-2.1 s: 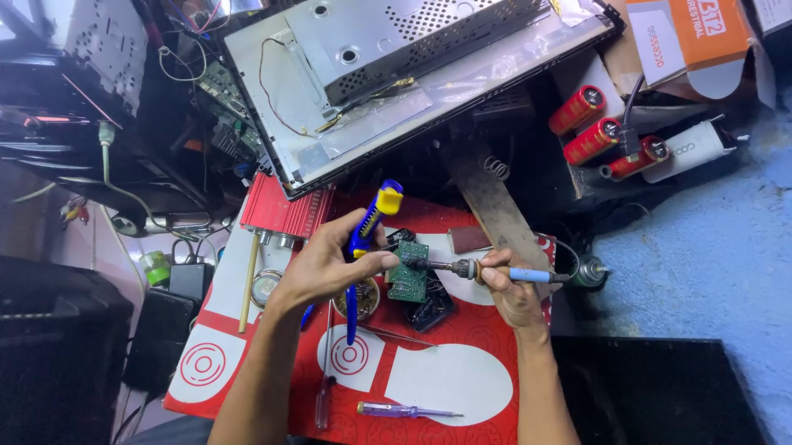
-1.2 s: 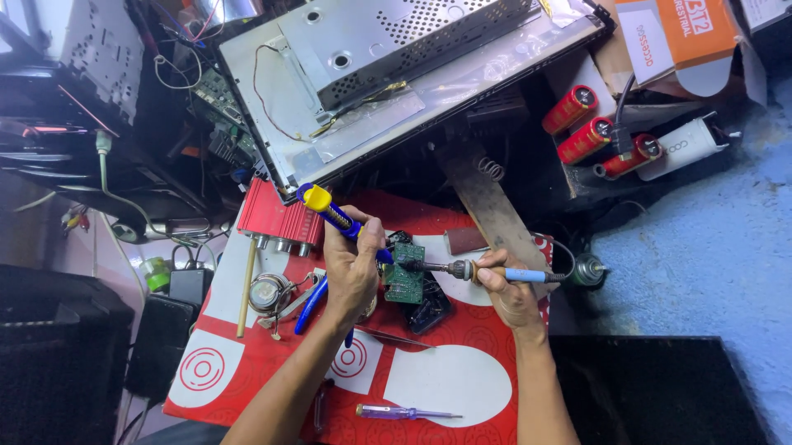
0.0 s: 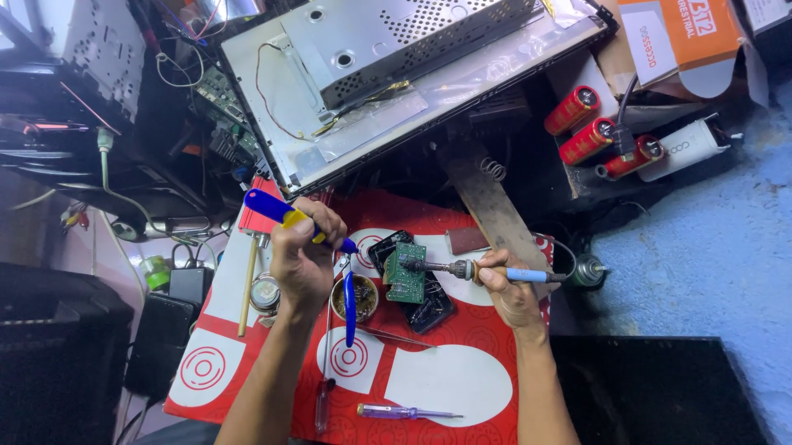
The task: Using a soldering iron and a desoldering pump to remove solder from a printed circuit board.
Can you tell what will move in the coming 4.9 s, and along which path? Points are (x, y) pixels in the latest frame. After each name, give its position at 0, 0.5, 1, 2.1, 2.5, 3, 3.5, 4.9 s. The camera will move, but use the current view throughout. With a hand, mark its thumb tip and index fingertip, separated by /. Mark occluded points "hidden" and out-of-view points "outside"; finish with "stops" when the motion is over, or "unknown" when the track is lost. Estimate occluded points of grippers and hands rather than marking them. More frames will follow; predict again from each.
blue and yellow desoldering pump: (301, 224) (324, 216) (346, 226) (351, 230) (344, 228) (320, 231) (325, 217) (332, 216)
left hand: (308, 223)/(324, 231) (355, 219)/(345, 212) (379, 225)/(363, 222) (380, 227)/(367, 226) (376, 226)/(365, 226) (300, 222)/(344, 241) (359, 217)/(347, 206) (362, 211)/(352, 212)

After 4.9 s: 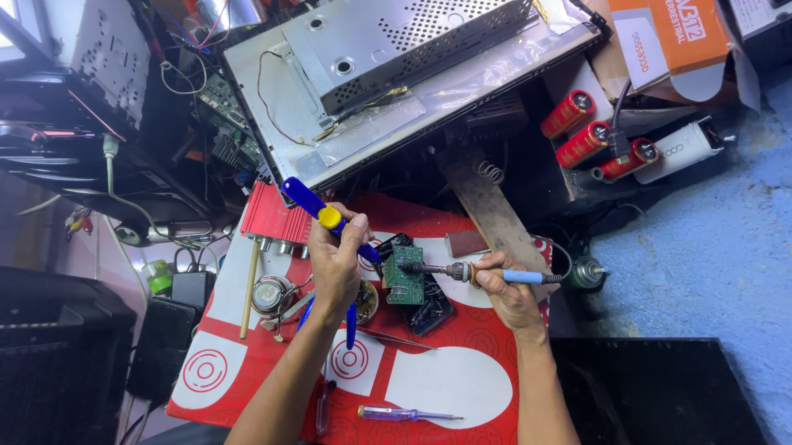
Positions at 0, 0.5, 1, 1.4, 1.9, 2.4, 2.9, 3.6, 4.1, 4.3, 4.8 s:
blue and yellow desoldering pump: (332, 220) (332, 219) (332, 219) (331, 220) (335, 227) (342, 230) (332, 227) (343, 230) (317, 226) (318, 230) (332, 222)
left hand: (361, 215)/(351, 216) (361, 215)/(351, 216) (362, 215)/(352, 216) (361, 215)/(351, 216) (360, 218)/(355, 221) (366, 220)/(359, 224) (356, 218)/(351, 222) (368, 221)/(361, 224) (281, 226)/(335, 227) (298, 218)/(338, 237) (358, 219)/(352, 213)

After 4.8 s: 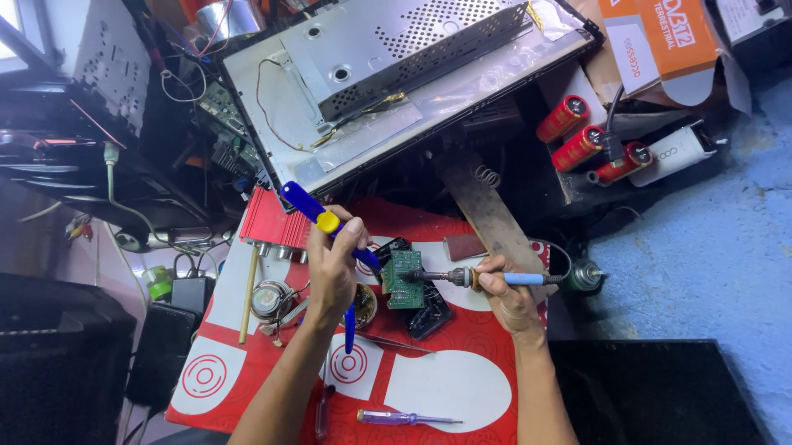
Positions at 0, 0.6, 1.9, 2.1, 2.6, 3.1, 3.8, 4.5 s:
blue and yellow desoldering pump: (330, 226) (352, 229) (359, 222) (325, 229) (309, 232) (368, 264) stops
left hand: (357, 223)/(351, 217) (380, 244)/(369, 235) (371, 237)/(377, 220) (305, 232)/(350, 234) (330, 235)/(342, 220) (378, 277)/(368, 264) (386, 276)/(381, 260) (385, 276)/(381, 264)

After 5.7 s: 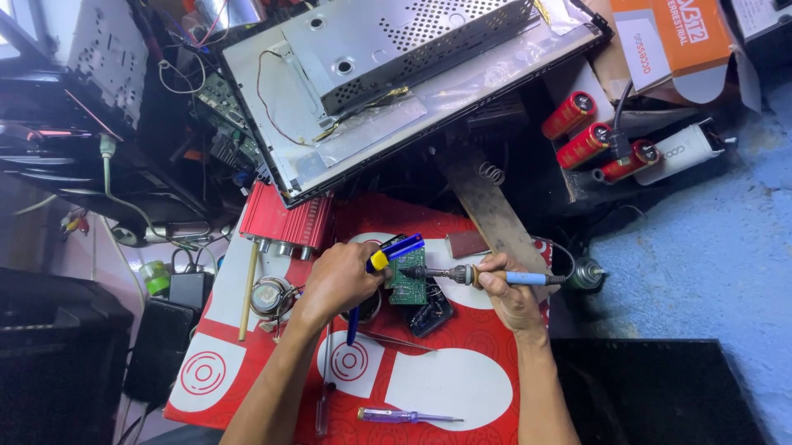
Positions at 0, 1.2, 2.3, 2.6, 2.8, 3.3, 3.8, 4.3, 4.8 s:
blue and yellow desoldering pump: (375, 261) (377, 262) (352, 233) (351, 236) (345, 240) (346, 240) (352, 242) (352, 245) (329, 242)
left hand: (386, 274)/(382, 259) (388, 275)/(383, 261) (382, 261)/(374, 234) (379, 232)/(370, 227) (371, 231)/(362, 229) (374, 232)/(364, 232) (378, 234)/(368, 237) (378, 236)/(368, 239) (346, 235)/(351, 236)
right hand: (480, 273)/(480, 269) (495, 260)/(485, 260) (490, 259)/(482, 261) (490, 259)/(483, 260) (486, 259)/(481, 260) (486, 259)/(480, 261) (485, 259)/(480, 265) (487, 258)/(480, 261) (495, 257)/(486, 260)

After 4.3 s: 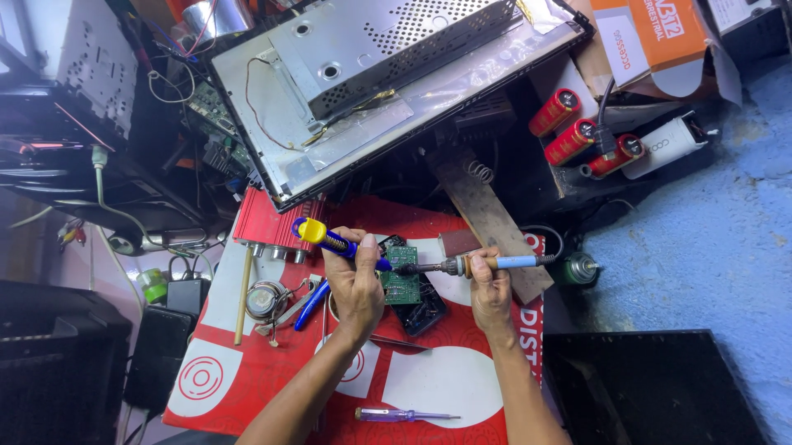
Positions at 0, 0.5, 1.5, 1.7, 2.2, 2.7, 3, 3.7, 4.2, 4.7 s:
blue and yellow desoldering pump: (343, 246) (318, 244) (316, 229) (299, 224) (325, 229) stops
left hand: (368, 237)/(359, 240) (335, 236)/(340, 237) (340, 219)/(333, 216) (325, 211)/(318, 210) (353, 218)/(344, 220) (356, 223)/(348, 223) (358, 223)/(349, 225) (358, 223)/(350, 225) (358, 224)/(350, 226) (353, 225)/(342, 227)

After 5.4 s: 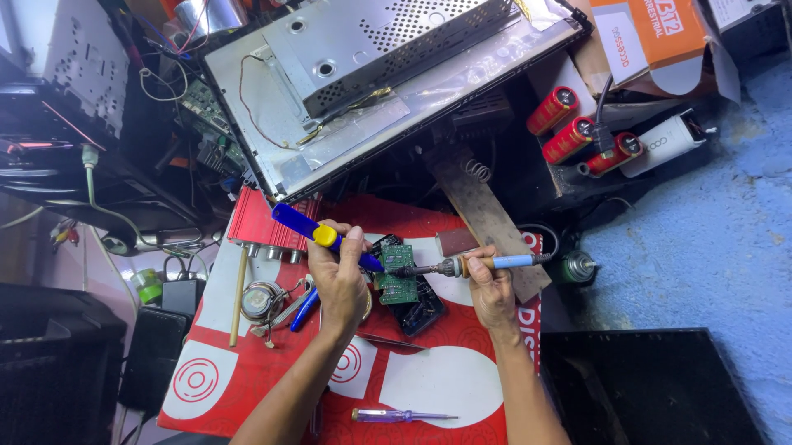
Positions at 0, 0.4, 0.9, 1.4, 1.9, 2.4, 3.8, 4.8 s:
blue and yellow desoldering pump: (328, 237) (330, 239) (332, 245) (309, 240) (307, 234) (310, 226) (363, 258) (365, 257)
soldering iron with light blue handle: (470, 266) (471, 265) (471, 266) (476, 263) (472, 265) (472, 267) (476, 277) (477, 282)
left hand: (356, 228)/(346, 232) (358, 231)/(348, 234) (358, 234)/(347, 237) (283, 248)/(332, 238) (324, 228)/(333, 223) (338, 217)/(328, 216) (377, 271)/(368, 269) (381, 272)/(370, 267)
right hand: (471, 258)/(466, 259) (471, 258)/(466, 259) (469, 259)/(463, 265) (484, 256)/(474, 258) (476, 257)/(468, 258) (473, 258)/(466, 260) (468, 272)/(469, 268) (479, 274)/(477, 273)

